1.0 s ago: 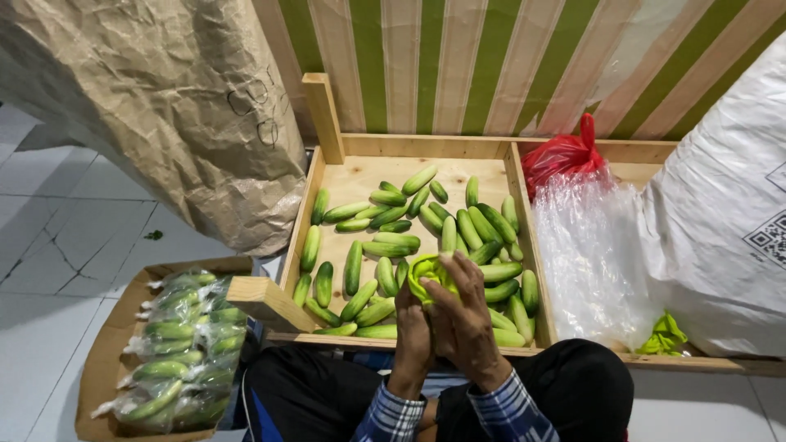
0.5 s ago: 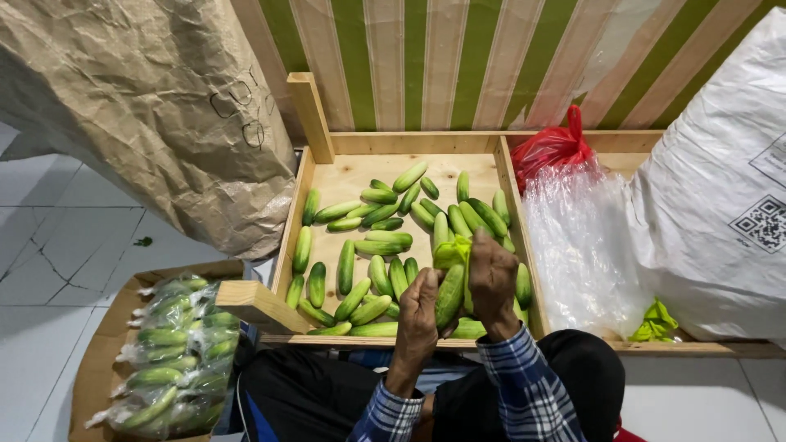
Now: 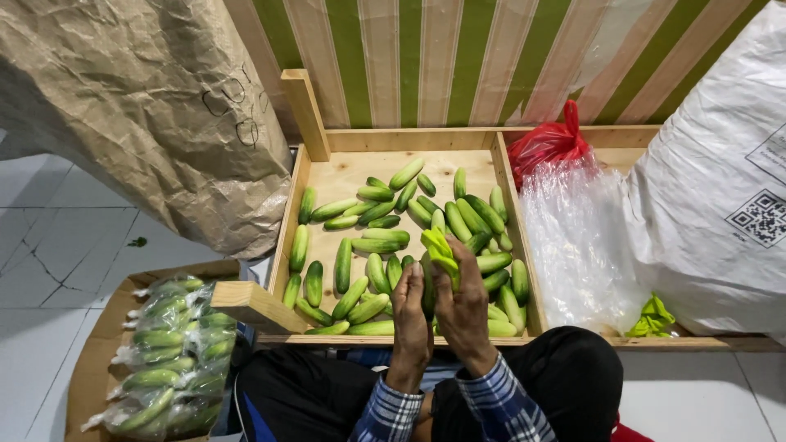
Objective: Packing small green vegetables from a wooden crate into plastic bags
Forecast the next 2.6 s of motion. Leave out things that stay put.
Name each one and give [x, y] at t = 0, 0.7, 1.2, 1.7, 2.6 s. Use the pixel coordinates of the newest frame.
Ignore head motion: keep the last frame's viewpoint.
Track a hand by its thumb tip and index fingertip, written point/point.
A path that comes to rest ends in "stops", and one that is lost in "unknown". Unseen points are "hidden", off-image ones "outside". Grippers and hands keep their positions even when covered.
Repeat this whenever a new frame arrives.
small green cucumber: [427, 285] [427, 302] [427, 315] [429, 319] [433, 325]
lime-green cloth: [441, 254] [411, 282] [419, 255] [412, 283] [436, 274]
left hand: [416, 268]/[422, 256] [400, 275]/[410, 257] [423, 279]/[427, 275] [395, 282]/[397, 264] [433, 288]/[445, 292]
right hand: [442, 268]/[446, 242] [409, 313]/[407, 283] [444, 250]/[436, 270] [421, 322]/[419, 288] [462, 252]/[456, 279]

